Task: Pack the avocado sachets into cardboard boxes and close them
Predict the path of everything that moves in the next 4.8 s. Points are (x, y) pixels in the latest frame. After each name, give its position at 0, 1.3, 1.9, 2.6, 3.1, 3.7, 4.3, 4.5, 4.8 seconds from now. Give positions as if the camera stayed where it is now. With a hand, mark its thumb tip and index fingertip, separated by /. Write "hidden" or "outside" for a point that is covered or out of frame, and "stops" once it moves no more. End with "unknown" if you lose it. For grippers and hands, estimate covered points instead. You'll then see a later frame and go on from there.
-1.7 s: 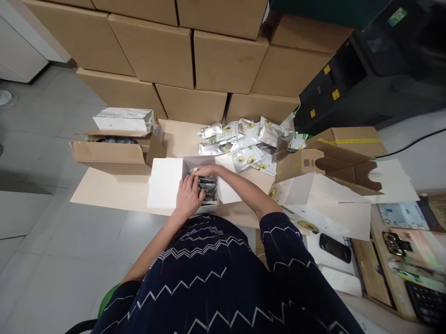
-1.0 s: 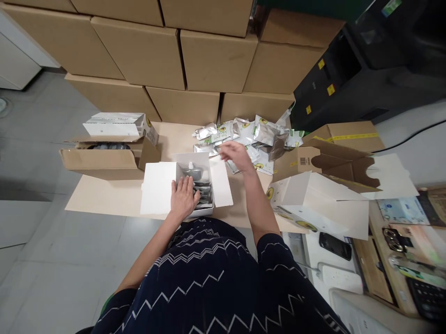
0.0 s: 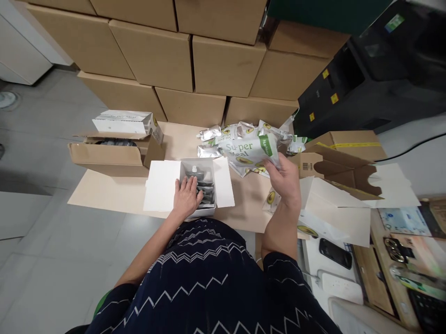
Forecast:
silver avocado sachet: (249, 149) (199, 175) (199, 176) (201, 177) (201, 177) (201, 177) hidden hidden hidden
silver avocado sachet: hidden (243, 166) (243, 166) (243, 165) (245, 168) (272, 158) (197, 168) (197, 171) (198, 175)
left hand: (201, 191)/(196, 178) (201, 191)/(196, 177) (198, 186)/(193, 171) stops
right hand: (264, 161)/(260, 159) (200, 176)/(194, 174) (200, 175)/(198, 176) (248, 167)/(250, 168) (249, 174)/(248, 173) (282, 170)/(288, 163) (203, 166)/(197, 164) (192, 166)/(192, 167) (193, 172)/(192, 173)

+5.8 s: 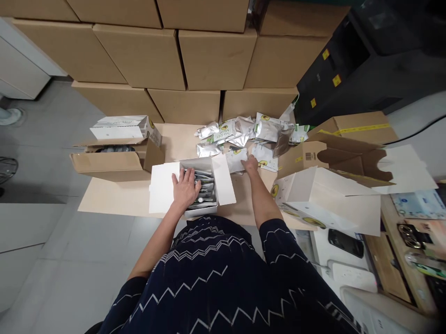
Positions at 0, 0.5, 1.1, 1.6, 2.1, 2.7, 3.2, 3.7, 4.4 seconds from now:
silver avocado sachet: (237, 161) (238, 163) (240, 166) (244, 168) (244, 168) (198, 168) (196, 170) (200, 170) (200, 170)

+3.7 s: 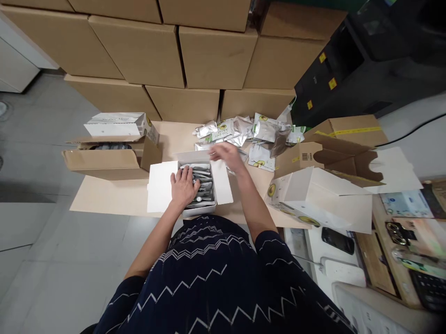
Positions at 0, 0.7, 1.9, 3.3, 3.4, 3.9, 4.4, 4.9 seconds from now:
silver avocado sachet: (235, 158) (236, 158) (197, 160) (196, 167) (195, 167) (196, 168) hidden hidden
left hand: (198, 180)/(192, 167) (198, 180)/(193, 168) (198, 180)/(193, 168) (195, 180)/(194, 170) (191, 183)/(192, 174) (180, 217)/(189, 206) (179, 215)/(184, 211) (186, 196)/(190, 184)
right hand: (212, 150)/(208, 149) (229, 171)/(229, 163) (206, 159)/(200, 157) (198, 163)/(195, 163) (203, 161)/(199, 160) (215, 160)/(212, 146) (217, 167)/(205, 168) (217, 173)/(205, 172)

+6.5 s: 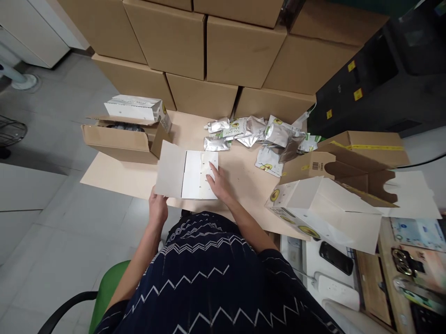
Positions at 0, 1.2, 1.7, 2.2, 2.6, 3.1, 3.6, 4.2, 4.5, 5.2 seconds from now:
white Super Meal box: (198, 175) (186, 184) (142, 175) (136, 170) (133, 169) stops
white Super Meal box: (319, 210) (319, 210) (319, 210) (319, 210) (319, 210) (320, 204) (278, 190) (227, 166) (229, 163) (212, 170)
right hand: (208, 176)/(209, 163) (200, 171)/(206, 167) (154, 183)/(157, 179) (152, 179)/(157, 176) (206, 196)/(207, 196) (368, 235)/(373, 239) (298, 211)/(298, 209) (258, 185)/(251, 173) (251, 178)/(253, 170) (230, 175)/(228, 164)

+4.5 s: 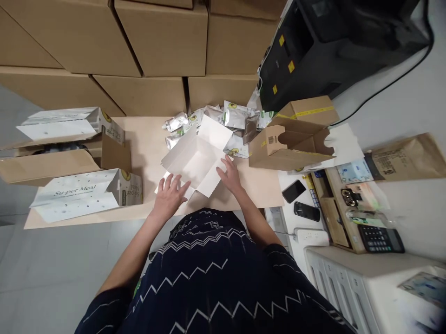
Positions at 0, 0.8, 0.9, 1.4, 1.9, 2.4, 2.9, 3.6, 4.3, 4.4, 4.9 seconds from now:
white Super Meal box: (195, 160) (180, 171) (179, 172) (184, 172) stops
silver avocado sachet: (237, 146) (237, 146) (237, 146) (234, 142) (228, 146) (232, 141) (190, 183) (184, 184) (188, 190) hidden hidden
left hand: (184, 197)/(190, 183) (189, 198)/(188, 198) (188, 198)/(189, 200) (188, 199)/(188, 200) (188, 199)/(187, 201) (188, 200)/(186, 201) (188, 202)/(186, 196) (189, 200)/(181, 179) (186, 197)/(184, 178) (187, 197)/(186, 179) (186, 195)/(189, 199)
right hand: (218, 168)/(218, 160) (198, 171)/(195, 160) (197, 169)/(196, 161) (231, 152)/(235, 140) (232, 149)/(230, 146) (243, 142)/(243, 135) (192, 179)/(188, 174) (189, 191)/(191, 189) (187, 192)/(187, 196) (185, 193)/(186, 198) (218, 151)/(224, 142)

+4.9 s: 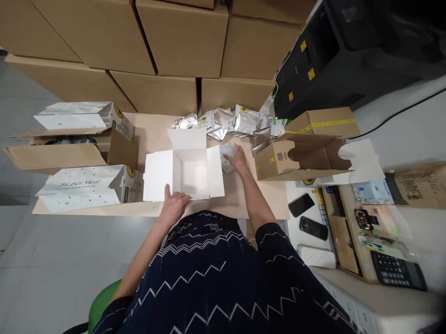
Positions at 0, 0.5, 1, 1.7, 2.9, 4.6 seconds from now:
silver avocado sachet: (229, 157) (230, 161) (223, 140) (187, 192) (201, 198) hidden
silver avocado sachet: (261, 140) (261, 140) (261, 140) (261, 140) (260, 137) (198, 199)
left hand: (188, 199)/(190, 202) (189, 200)/(190, 202) (187, 199)/(189, 202) (189, 200)/(190, 202) (191, 201)/(194, 200) (194, 205)/(194, 191)
right hand: (225, 156)/(233, 147) (232, 165)/(231, 162) (233, 163)/(233, 145) (189, 197)/(190, 198) (254, 138)/(254, 137) (199, 205)/(197, 206)

